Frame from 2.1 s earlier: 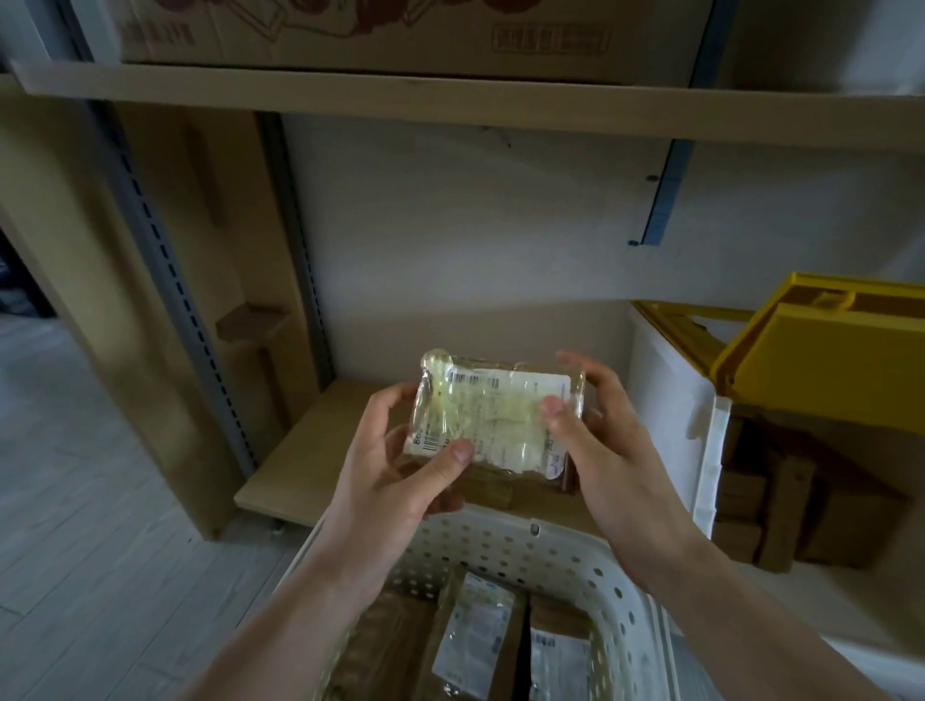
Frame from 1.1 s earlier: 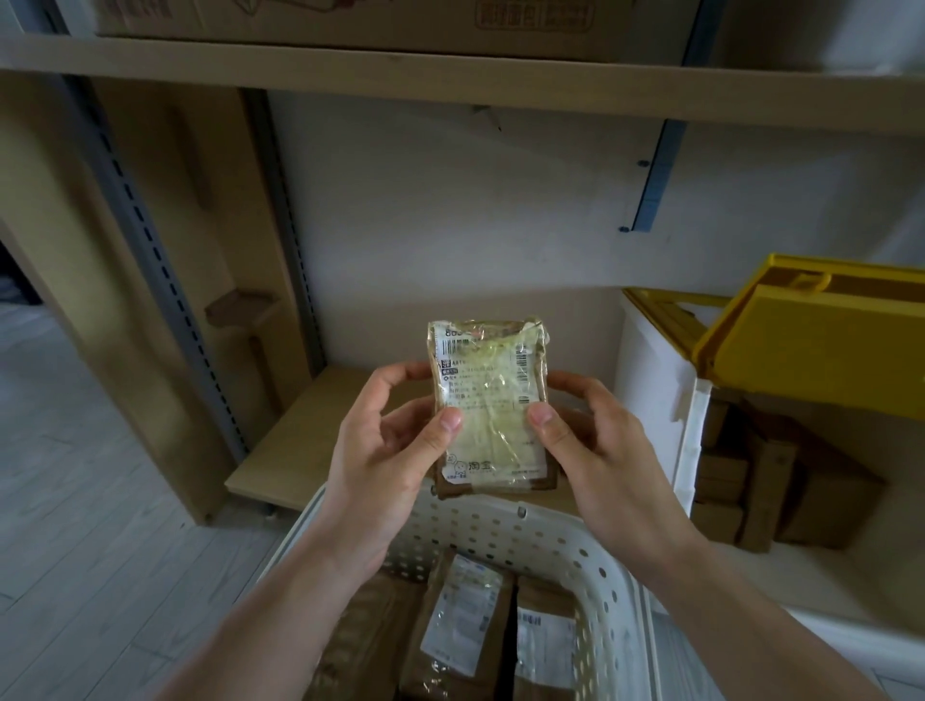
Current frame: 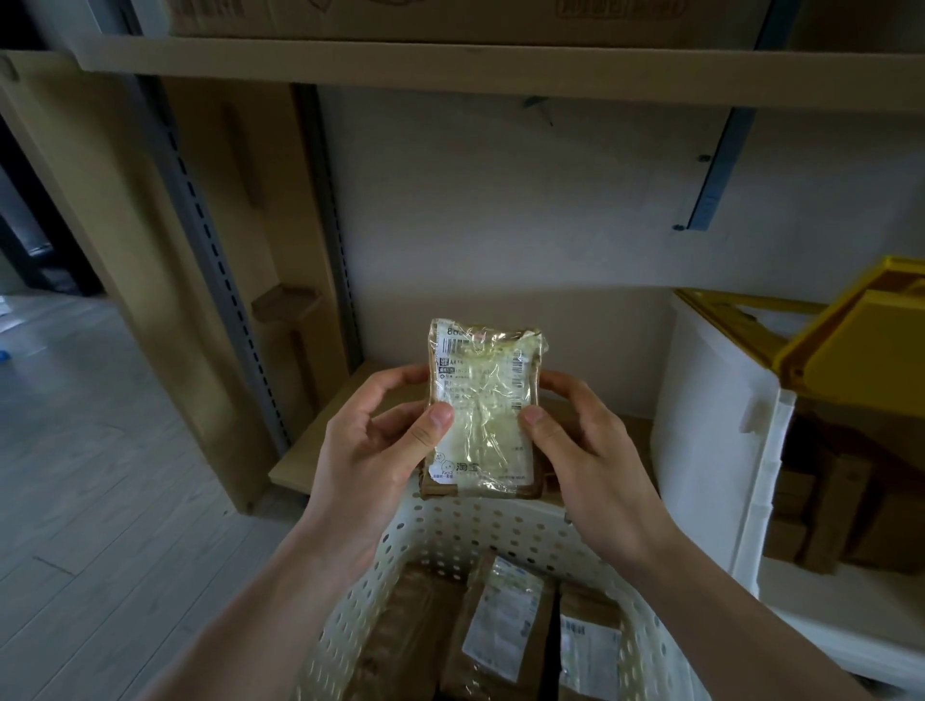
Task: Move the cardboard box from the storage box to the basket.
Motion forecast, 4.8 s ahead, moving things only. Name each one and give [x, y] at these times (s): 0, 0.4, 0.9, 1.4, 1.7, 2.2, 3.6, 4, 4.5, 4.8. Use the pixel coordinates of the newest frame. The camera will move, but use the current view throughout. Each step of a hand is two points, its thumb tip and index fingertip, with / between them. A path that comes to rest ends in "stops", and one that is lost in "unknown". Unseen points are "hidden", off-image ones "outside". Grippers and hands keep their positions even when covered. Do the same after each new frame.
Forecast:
small taped parcel with yellowish label: [483, 408] [490, 409] [478, 479] [442, 551] [437, 574] [425, 577] hidden [433, 598] stops
cardboard box with white shipping label and red-edged sticker: [892, 517] [892, 517] [892, 517] [892, 517] [892, 517] [892, 517] [892, 517] [892, 517] outside [868, 492]
left hand: [444, 420]/[438, 383] [453, 421]/[446, 383] [448, 470]/[443, 443] [417, 534]/[421, 514] [407, 582]/[426, 544] [414, 597]/[415, 585] [693, 523]/[738, 518] [919, 587]/outside outside [898, 484]/[883, 485]
right hand: [530, 401]/[523, 374] [536, 398]/[528, 372] [500, 480]/[507, 486] [462, 558]/[467, 572] [441, 599]/[444, 599] [434, 595]/[429, 608] [760, 576]/[744, 535] outside outside [912, 488]/outside

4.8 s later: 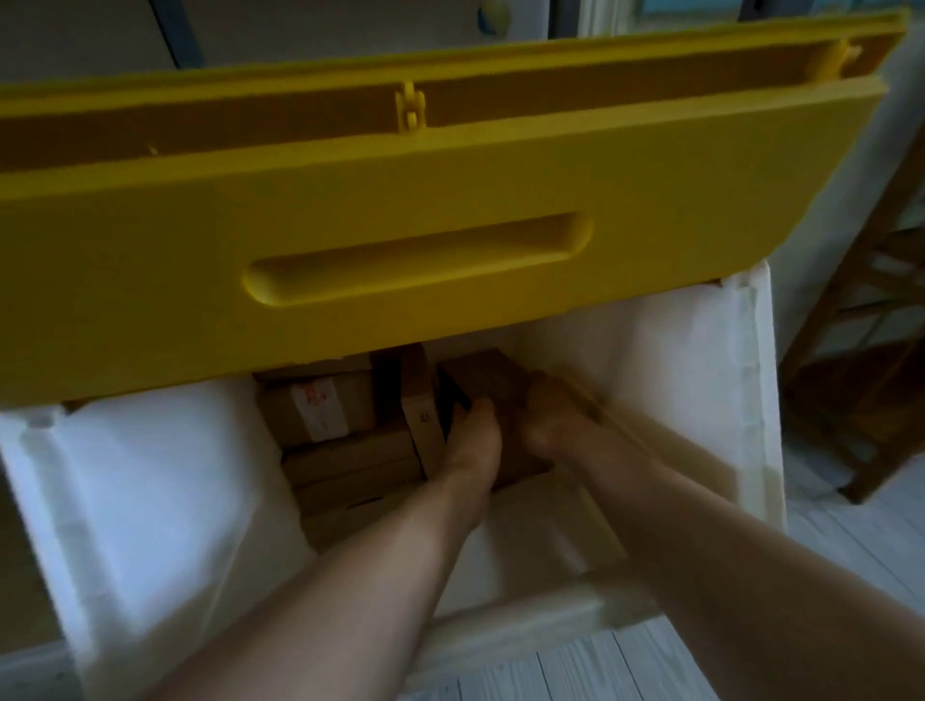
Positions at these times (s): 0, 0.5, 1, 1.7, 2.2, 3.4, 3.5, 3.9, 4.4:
cardboard box with white shipping label and red-edged sticker: [500, 408] [505, 421] [400, 554] hidden outside outside outside outside outside
left hand: [483, 400]/[489, 401] [501, 387]/[497, 397] [269, 546]/[317, 451] unknown
right hand: [500, 397]/[523, 377] [531, 402]/[557, 383] [419, 536]/[483, 495] unknown

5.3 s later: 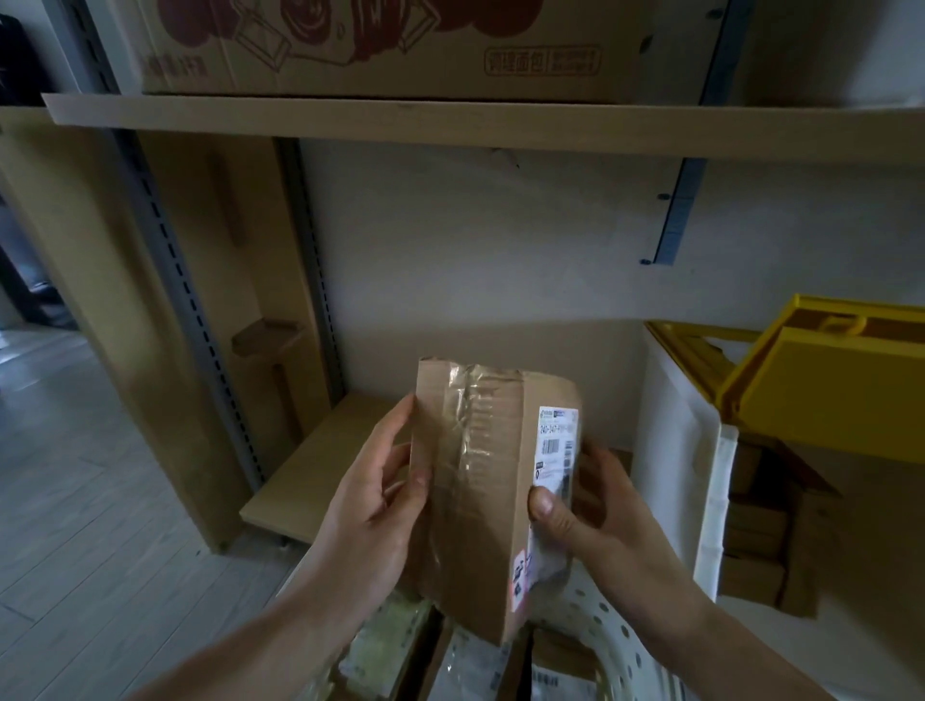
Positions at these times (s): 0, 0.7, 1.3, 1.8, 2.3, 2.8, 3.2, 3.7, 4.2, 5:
cardboard box with white shipping label and red-edged sticker: [494, 491] [506, 459] [501, 447] [483, 439] [470, 436] [439, 490] [446, 587] [507, 647] [543, 692] outside
left hand: [427, 468]/[438, 404] [457, 472]/[449, 427] [434, 458]/[438, 428] [413, 445]/[414, 430] [390, 449]/[397, 435] [375, 491]/[379, 488] [392, 577]/[399, 578] [467, 647]/[465, 633] [495, 697]/[506, 685] [517, 673]/[511, 700]
right hand: [520, 489]/[547, 436] [595, 449]/[569, 419] [567, 475]/[559, 401] [544, 464]/[536, 401] [526, 465]/[520, 409] [469, 512]/[480, 468] [459, 587]/[471, 555] [532, 650]/[531, 650] outside/[601, 608] outside/[564, 624]

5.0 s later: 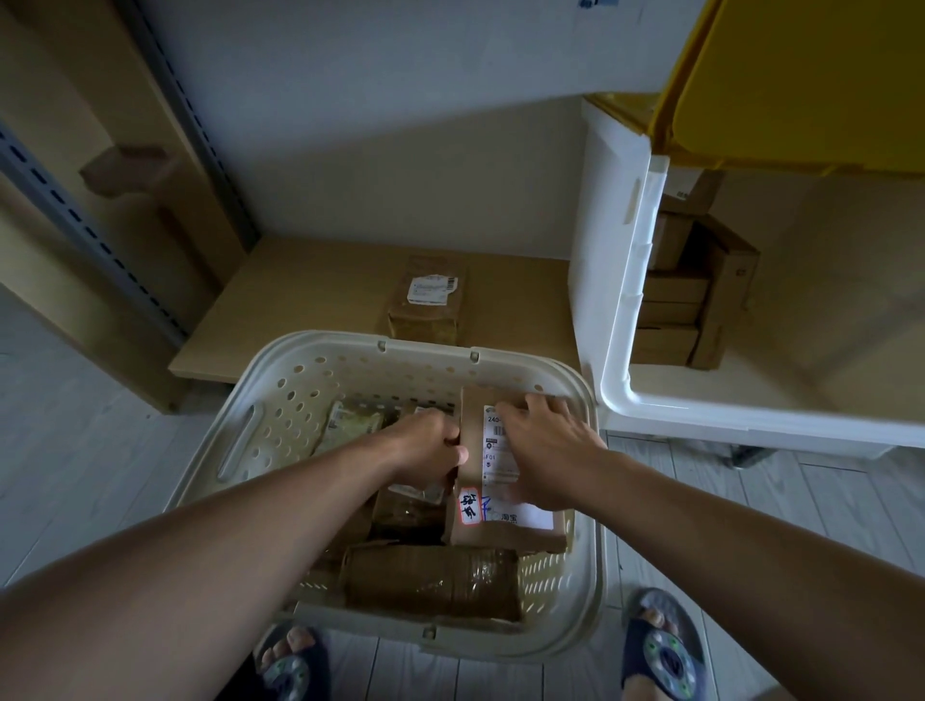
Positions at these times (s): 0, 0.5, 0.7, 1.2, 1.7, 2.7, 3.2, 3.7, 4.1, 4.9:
cardboard box with cartoon print and blue-topped label: [691, 192] [691, 192] [691, 192] [691, 192] [691, 192] [719, 202] [731, 207] [806, 230] outside [608, 171]
left hand: [460, 448]/[456, 468] [460, 434]/[440, 459] [452, 393]/[451, 374] [475, 308]/[503, 280] [774, 313]/[807, 266] [755, 191]/[678, 151] [723, 176]/[702, 174] [705, 178]/[647, 191] [852, 331]/[788, 285] [503, 150]/[469, 75]
right hand: [515, 492]/[501, 405] [507, 475]/[491, 402] [494, 456]/[484, 385] [550, 345]/[544, 288] [788, 352]/[801, 305] [782, 297]/[782, 246] [732, 202]/[724, 208] [883, 189]/[829, 221] outside/[886, 271] [784, 98]/[667, 159]

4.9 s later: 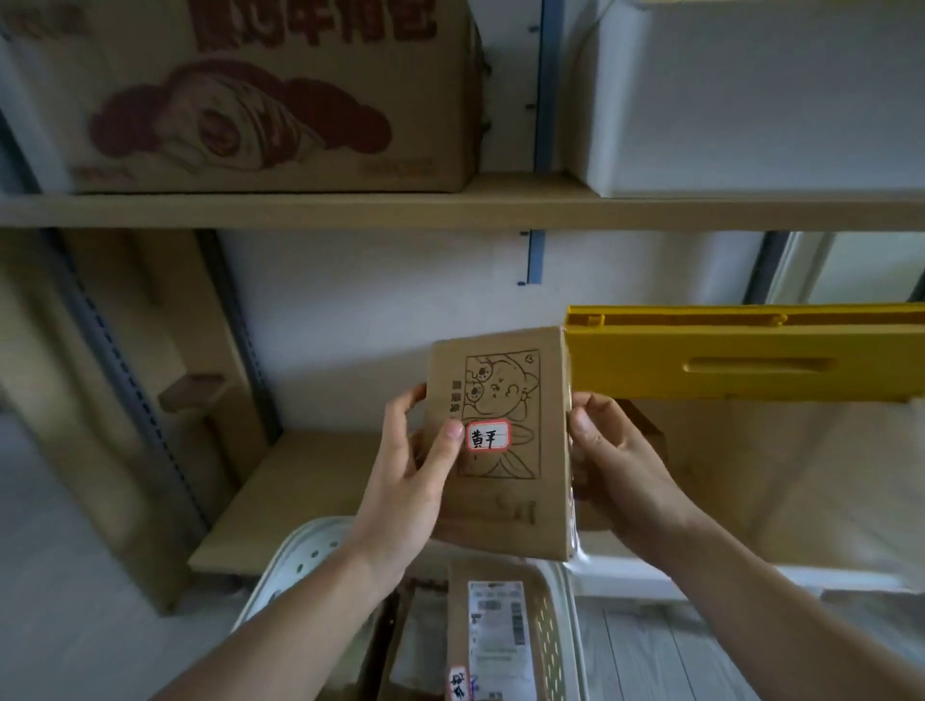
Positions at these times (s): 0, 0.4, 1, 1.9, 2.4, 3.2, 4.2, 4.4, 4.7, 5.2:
cardboard box with cartoon print and blue-topped label: [502, 441] [422, 446] [389, 423] [414, 407] [425, 407] [403, 404] [382, 412] [387, 422] [378, 440] [357, 548]
left hand: [463, 423]/[446, 384] [414, 431]/[372, 392] [368, 430]/[386, 402] [389, 443]/[369, 408] [392, 443]/[383, 411] [364, 431]/[367, 405] [345, 448]/[341, 418] [352, 451]/[341, 423] [342, 472]/[333, 439] [341, 549]/[314, 516]
right hand: [562, 411]/[552, 406] [471, 417]/[466, 408] [428, 428]/[422, 422] [445, 435]/[464, 383] [463, 441]/[477, 391] [447, 428]/[454, 387] [432, 433]/[433, 396] [437, 439]/[438, 403] [424, 456]/[430, 431] [388, 557]/[388, 539]

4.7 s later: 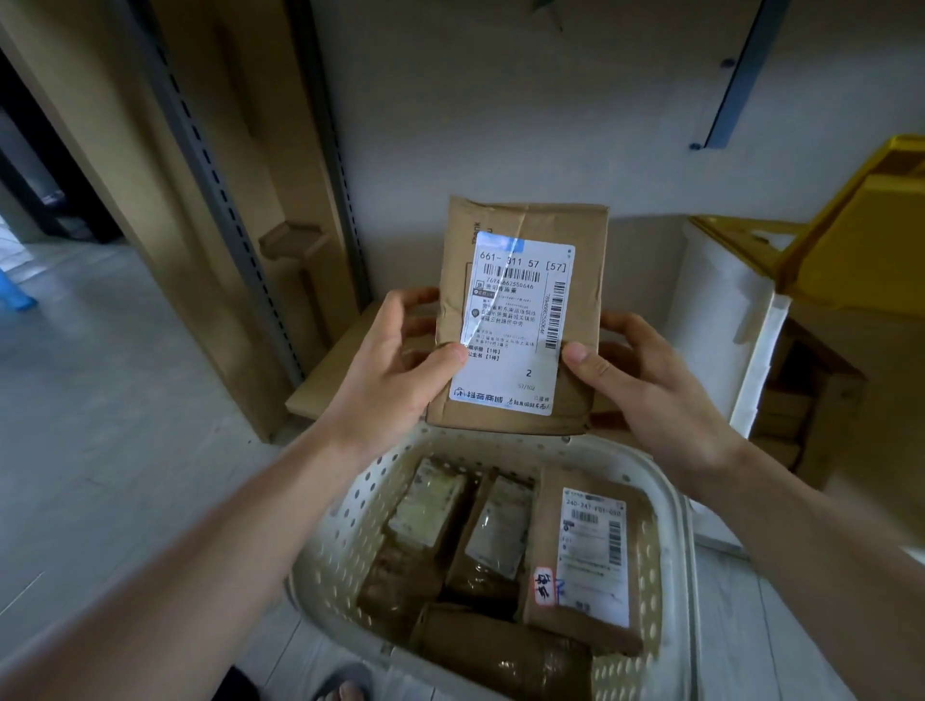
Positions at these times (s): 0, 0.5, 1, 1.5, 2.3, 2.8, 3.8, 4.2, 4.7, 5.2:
cardboard box with cartoon print and blue-topped label: [517, 317] [461, 435] [470, 504] [482, 514] [496, 498] stops
cardboard box with red-and-white tape: [785, 345] [785, 345] [785, 345] [785, 345] [785, 345] [785, 345] [806, 352] [824, 367] outside outside
left hand: [465, 348]/[455, 307] [445, 434]/[414, 391] [443, 503]/[451, 491] [453, 525]/[449, 522] [567, 432]/[571, 414] [773, 435]/[794, 408] [785, 333]/[729, 325] [792, 319]/[730, 301] [889, 394]/[864, 408] outside/[839, 533]
right hand: [576, 348]/[575, 319] [495, 453]/[494, 433] [497, 505]/[492, 508] [528, 534]/[522, 506] [596, 479]/[588, 407] [810, 463]/[818, 400] [777, 358]/[796, 334] [802, 348]/[810, 337] outside outside/[907, 490]

